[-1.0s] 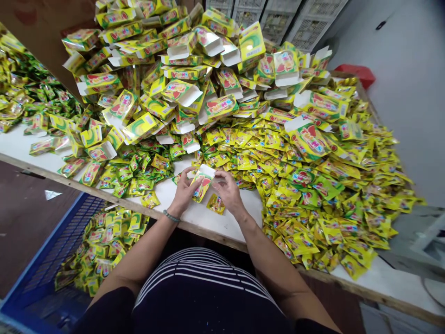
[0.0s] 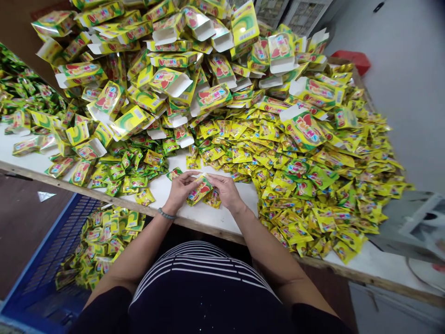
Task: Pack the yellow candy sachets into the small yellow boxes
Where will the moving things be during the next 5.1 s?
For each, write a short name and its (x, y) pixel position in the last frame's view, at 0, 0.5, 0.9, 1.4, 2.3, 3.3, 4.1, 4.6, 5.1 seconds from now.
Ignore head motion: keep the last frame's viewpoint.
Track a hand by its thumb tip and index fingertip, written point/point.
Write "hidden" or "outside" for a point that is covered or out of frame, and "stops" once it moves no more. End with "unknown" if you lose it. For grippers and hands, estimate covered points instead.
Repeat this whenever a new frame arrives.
small yellow box: (184, 135) (184, 135) (184, 135) (184, 135) (184, 135) (184, 135) (184, 135) (192, 151) (200, 167)
yellow candy sachet: (214, 199) (213, 199) (213, 199) (212, 185) (211, 179) (214, 182) (217, 179) (222, 176) (215, 181)
green candy sachet: (175, 173) (175, 173) (175, 173) (188, 177) (200, 181) hidden hidden hidden hidden
left hand: (202, 182)/(199, 174) (197, 177)/(194, 171) (131, 202)/(125, 197) (192, 180)/(184, 172) (206, 185)/(203, 173) (174, 155)/(171, 141) (177, 164)/(177, 158) (178, 141)/(177, 134) (209, 165)/(208, 170)
right hand: (206, 178)/(202, 173) (202, 186)/(194, 171) (208, 200)/(209, 187) (208, 183)/(210, 182) (212, 177)/(211, 177) (209, 183)/(210, 181) (214, 177)/(214, 174) (218, 176)/(217, 171) (211, 181)/(208, 174)

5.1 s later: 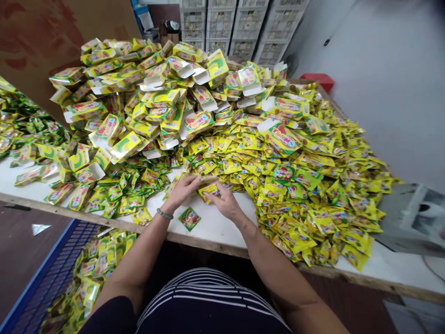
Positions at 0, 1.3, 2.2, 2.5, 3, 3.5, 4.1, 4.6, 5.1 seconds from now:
small yellow box: (195, 181) (203, 195) (204, 197) (203, 197) (205, 198) (202, 192) (199, 195) (196, 192) (198, 196)
yellow candy sachet: (209, 192) (223, 182) (221, 184) (221, 184) (214, 185) (209, 180) hidden hidden hidden
left hand: (202, 178)/(202, 184) (209, 193)/(210, 191) (209, 194)/(209, 189) (208, 193)/(207, 189) (212, 203)/(213, 191) (209, 196)/(209, 189) (208, 194)/(208, 190) (200, 182)/(195, 175) (200, 185)/(195, 180)
right hand: (205, 194)/(203, 187) (218, 180)/(219, 179) (216, 184)/(214, 181) (217, 186)/(214, 183) (211, 186)/(213, 189) (209, 181)/(212, 179) (204, 185)/(204, 194) (205, 183)/(203, 183) (205, 183)/(202, 186)

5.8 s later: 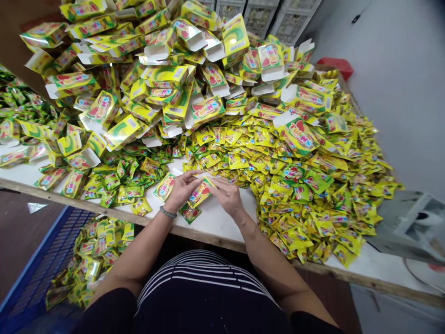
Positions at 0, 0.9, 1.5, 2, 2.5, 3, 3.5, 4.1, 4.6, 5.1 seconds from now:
small yellow box: (165, 186) (165, 186) (179, 186) (169, 212) (167, 199) (179, 201) (188, 202) (190, 196) (196, 193) (192, 186)
green candy sachet: (190, 212) (190, 211) (204, 182) (187, 199) (179, 184) hidden hidden hidden hidden hidden
yellow candy sachet: hidden hidden hidden hidden (201, 170) (202, 186) (200, 187) (201, 180) hidden hidden
left hand: (205, 181)/(204, 173) (115, 214)/(107, 209) (183, 198)/(178, 189) (175, 208)/(177, 201) (171, 197)/(168, 187) (184, 198)/(182, 189) (193, 202)/(190, 189) (198, 190)/(197, 180) (201, 182)/(201, 177) (192, 174)/(189, 168)
right hand: (210, 186)/(205, 179) (184, 215)/(189, 203) (198, 181)/(202, 177) (183, 200)/(177, 190) (195, 173)/(194, 170) (198, 184)/(199, 184) (194, 186)/(199, 189) (199, 180)/(199, 179) (204, 177)/(201, 180) (199, 181)/(200, 172)

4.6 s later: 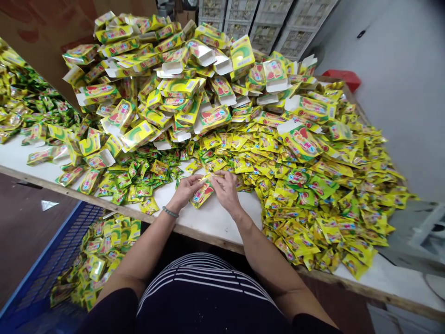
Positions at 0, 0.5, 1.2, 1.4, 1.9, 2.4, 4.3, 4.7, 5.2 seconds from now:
yellow candy sachet: hidden hidden hidden hidden hidden hidden hidden (214, 179) (203, 181)
left hand: (207, 183)/(207, 179) (199, 175)/(196, 170) (202, 179)/(200, 175) stops
right hand: (210, 179)/(207, 181) (206, 181)/(207, 174) (206, 183)/(205, 173) (207, 181)/(203, 176) (209, 183)/(206, 177) (208, 184)/(203, 178) (216, 171)/(210, 161) (216, 179)/(212, 174) (209, 180)/(210, 175)

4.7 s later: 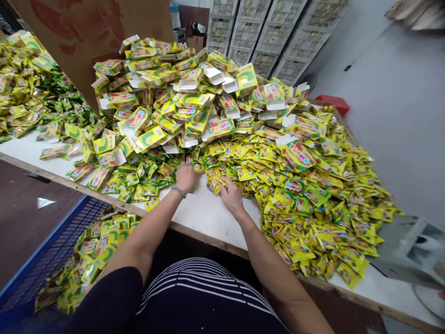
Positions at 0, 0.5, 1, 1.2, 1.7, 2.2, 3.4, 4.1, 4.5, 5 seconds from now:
small yellow box: hidden hidden hidden hidden hidden hidden (198, 188) (198, 201) (204, 211) (197, 211)
green candy sachet: (190, 185) (190, 185) (190, 185) (190, 185) (201, 189) (211, 196) hidden hidden hidden hidden
yellow candy sachet: (218, 184) (208, 184) (212, 191) (214, 193) (213, 193) (216, 194) (222, 190) (218, 187) (212, 198) (202, 199)
left hand: (199, 172)/(191, 170) (208, 188)/(203, 182) (214, 197)/(205, 192) (212, 197)/(203, 195) (202, 193)/(198, 191) (170, 163)/(163, 157) (197, 188)/(188, 177) (206, 198)/(200, 194) (213, 208)/(208, 203) (207, 211)/(200, 202)
right hand: (220, 183)/(216, 179) (214, 184)/(214, 179) (211, 190)/(211, 188) (211, 191)/(210, 190) (211, 192)/(211, 191) (214, 189)/(215, 191) (219, 189)/(219, 187) (218, 186)/(218, 183) (210, 200)/(209, 198) (201, 197)/(201, 198)

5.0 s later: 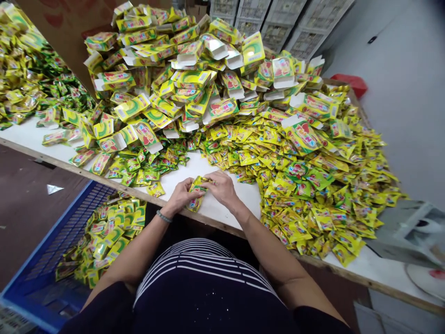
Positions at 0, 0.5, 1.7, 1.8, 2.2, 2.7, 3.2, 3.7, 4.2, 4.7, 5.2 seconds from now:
small yellow box: (197, 195) (194, 194) (194, 199) (193, 198) (194, 199) (193, 199) (177, 194) hidden hidden hidden hidden
yellow candy sachet: (155, 189) (155, 189) (155, 189) (155, 189) (155, 189) (155, 189) (156, 188) (157, 187) (192, 197) stops
green candy sachet: hidden hidden hidden hidden hidden hidden hidden hidden (180, 156) (213, 180) (218, 186)
left hand: (207, 194)/(200, 186) (202, 194)/(196, 190) (194, 193)/(192, 186) (194, 193)/(190, 186) (195, 193)/(187, 184) (195, 193)/(192, 184) (174, 188)/(173, 182) (163, 189)/(153, 188) (183, 163)/(187, 163) (217, 185)/(210, 193) (221, 180)/(216, 181)
right hand: (201, 181)/(201, 182) (197, 182)/(199, 182) (199, 189)/(198, 185) (199, 188)/(197, 181) (198, 187)/(195, 187) (200, 194)/(193, 187) (208, 183)/(205, 178) (212, 184)/(214, 178) (211, 185)/(211, 178) (213, 176)/(213, 179) (221, 175)/(218, 176)

